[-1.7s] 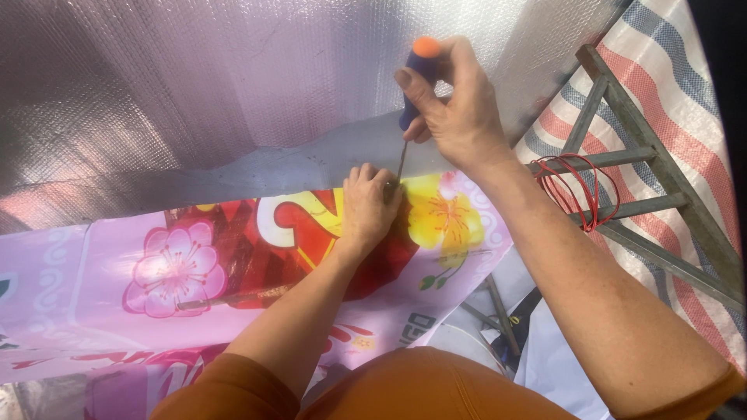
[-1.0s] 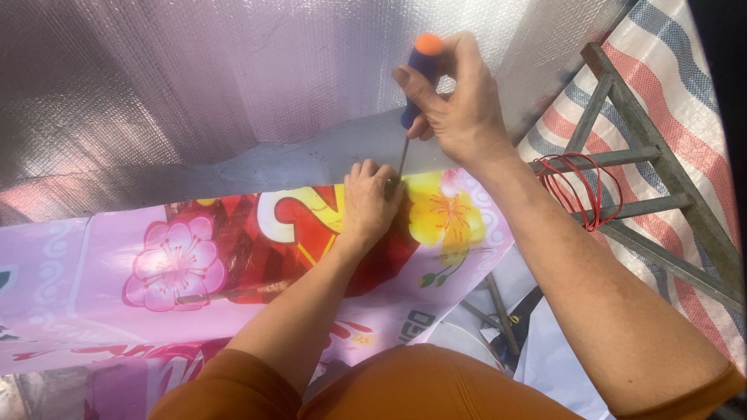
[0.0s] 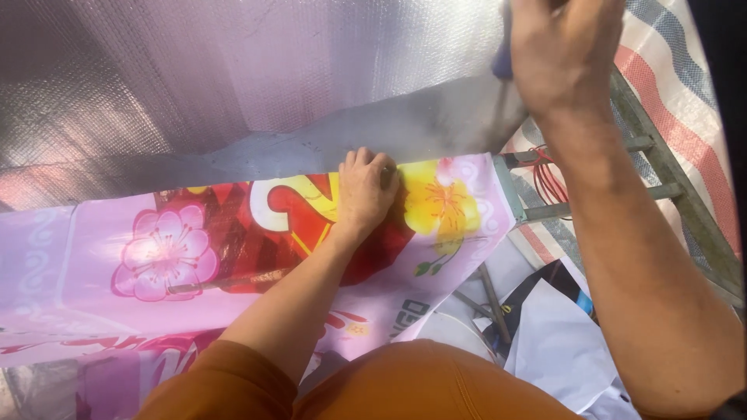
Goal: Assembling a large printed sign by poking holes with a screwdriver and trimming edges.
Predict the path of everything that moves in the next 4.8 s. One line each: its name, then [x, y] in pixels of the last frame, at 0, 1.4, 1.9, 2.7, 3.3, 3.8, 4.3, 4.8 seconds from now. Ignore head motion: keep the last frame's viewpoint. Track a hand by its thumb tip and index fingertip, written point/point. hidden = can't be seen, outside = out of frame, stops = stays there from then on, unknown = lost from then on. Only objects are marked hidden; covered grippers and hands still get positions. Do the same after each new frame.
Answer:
blue screwdriver with orange cap: [504, 58] [462, 219] [460, 252] [460, 254] [462, 256] [467, 257] [468, 260] [475, 263]
large pink printed banner: [105, 289] [105, 289] [114, 298] [115, 303] [118, 305] [120, 305] [115, 317] [122, 329]
left hand: [395, 170]/[389, 169] [391, 174]/[387, 172] [389, 172]/[387, 170] [389, 171]/[387, 172] [390, 172]/[388, 171] [420, 231]/[386, 196] [425, 240]/[383, 195] [426, 238]/[383, 196]
right hand: outside/[517, 23] [444, 225]/[459, 190] [443, 264]/[465, 204] [452, 271]/[464, 207] [453, 272]/[465, 206] [455, 277]/[466, 204] [456, 277]/[465, 204] [462, 291]/[469, 211]

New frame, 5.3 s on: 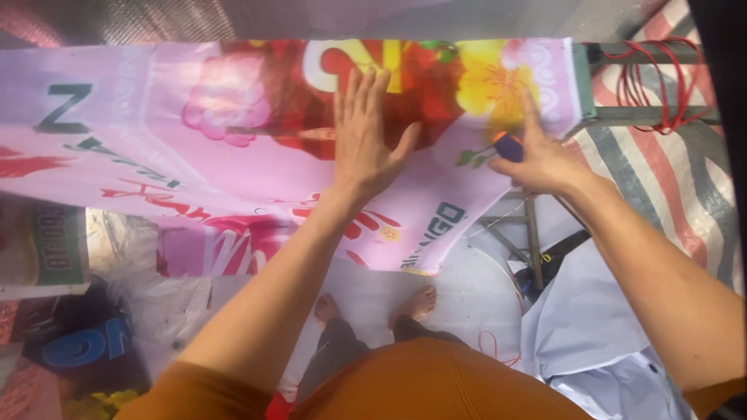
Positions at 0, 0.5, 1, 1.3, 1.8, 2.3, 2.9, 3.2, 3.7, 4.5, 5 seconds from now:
blue screwdriver with orange cap: [510, 149] [456, 130] [345, 162] [339, 169] [345, 166] [358, 90] [374, 56] [371, 54] [372, 58] stops
large pink printed banner: [175, 142] [176, 154] [180, 159] [179, 156] [189, 144] [192, 144] [198, 151] [197, 152] [195, 152] [195, 156] [201, 158]
left hand: [411, 127]/[384, 71] [273, 188]/[232, 118] [264, 200]/[242, 121] [255, 201]/[237, 122] [282, 155]/[249, 76] [285, 155]/[262, 74] [280, 144]/[253, 71] [280, 142]/[253, 70] [285, 122]/[244, 61] [291, 130]/[248, 65] [290, 129]/[248, 65]
right hand: [493, 166]/[526, 90] [432, 142]/[457, 90] [334, 187]/[348, 105] [329, 193]/[345, 107] [336, 184]/[354, 104] [328, 115]/[345, 61] [350, 74]/[370, 63] [346, 73]/[369, 69] [344, 66]/[373, 64] [344, 67]/[374, 60] [347, 68]/[378, 60]

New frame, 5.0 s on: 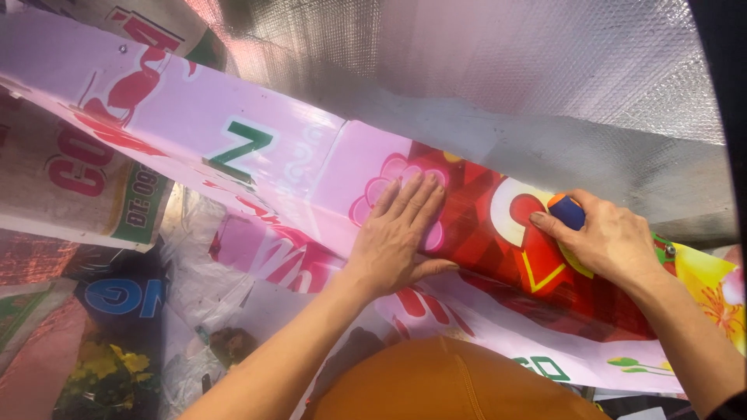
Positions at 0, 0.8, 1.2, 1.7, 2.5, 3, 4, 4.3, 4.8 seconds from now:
blue screwdriver with orange cap: [570, 213] [578, 201] [538, 161] [211, 240] [191, 356] hidden hidden hidden hidden
left hand: [457, 267]/[443, 187] [410, 231]/[403, 195] [375, 279]/[384, 276] [184, 275]/[249, 313] [183, 338]/[187, 342] outside [233, 313]/[246, 302] [245, 253]/[249, 237] [290, 194]/[262, 194]
right hand: [535, 215]/[562, 209] [543, 204]/[566, 176] [482, 153]/[481, 140] [165, 231]/[210, 240] [167, 396]/[179, 360] [205, 390]/[226, 359] [351, 341]/[373, 287] [426, 315]/[453, 238] [445, 276]/[458, 212]

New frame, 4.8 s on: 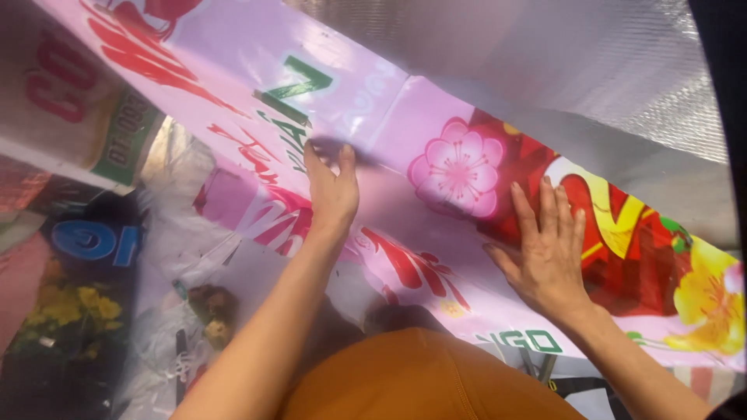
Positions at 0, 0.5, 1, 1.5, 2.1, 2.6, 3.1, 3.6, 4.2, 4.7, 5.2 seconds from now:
large pink printed banner: [379, 175] [379, 175] [376, 170] [412, 188] [410, 190] [410, 187] [386, 171] [383, 166] [390, 168] [390, 174] [380, 167]
left hand: [344, 147]/[304, 144] [249, 132]/[245, 137] [87, 68]/[89, 64] [86, 42]/[69, 39] [75, 38]/[90, 45] [82, 38]/[63, 20] [110, 16]/[110, 47] outside outside outside [311, 136]/[320, 59]
right hand: [488, 249]/[515, 187] [485, 245]/[521, 188] [314, 157]/[342, 68] [306, 140]/[330, 71] [308, 137]/[328, 72] [306, 135]/[323, 70] [313, 133]/[327, 66] [313, 130]/[332, 67] [311, 131]/[331, 68] [342, 159]/[391, 100] [345, 157]/[389, 96]

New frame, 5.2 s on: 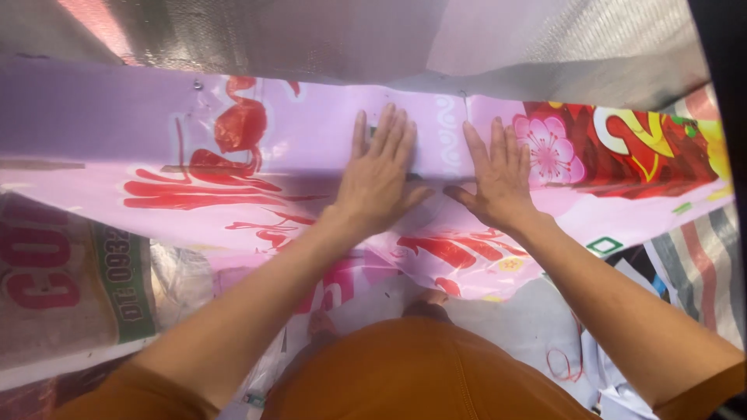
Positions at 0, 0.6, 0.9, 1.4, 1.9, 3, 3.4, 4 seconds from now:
left hand: [426, 189]/[410, 121] [411, 179]/[415, 134] [419, 167]/[418, 124] unknown
right hand: [448, 191]/[469, 125] [498, 204]/[526, 147] [498, 201]/[527, 143] [494, 207]/[525, 144] [501, 199]/[532, 137] [576, 194]/[563, 114] stops

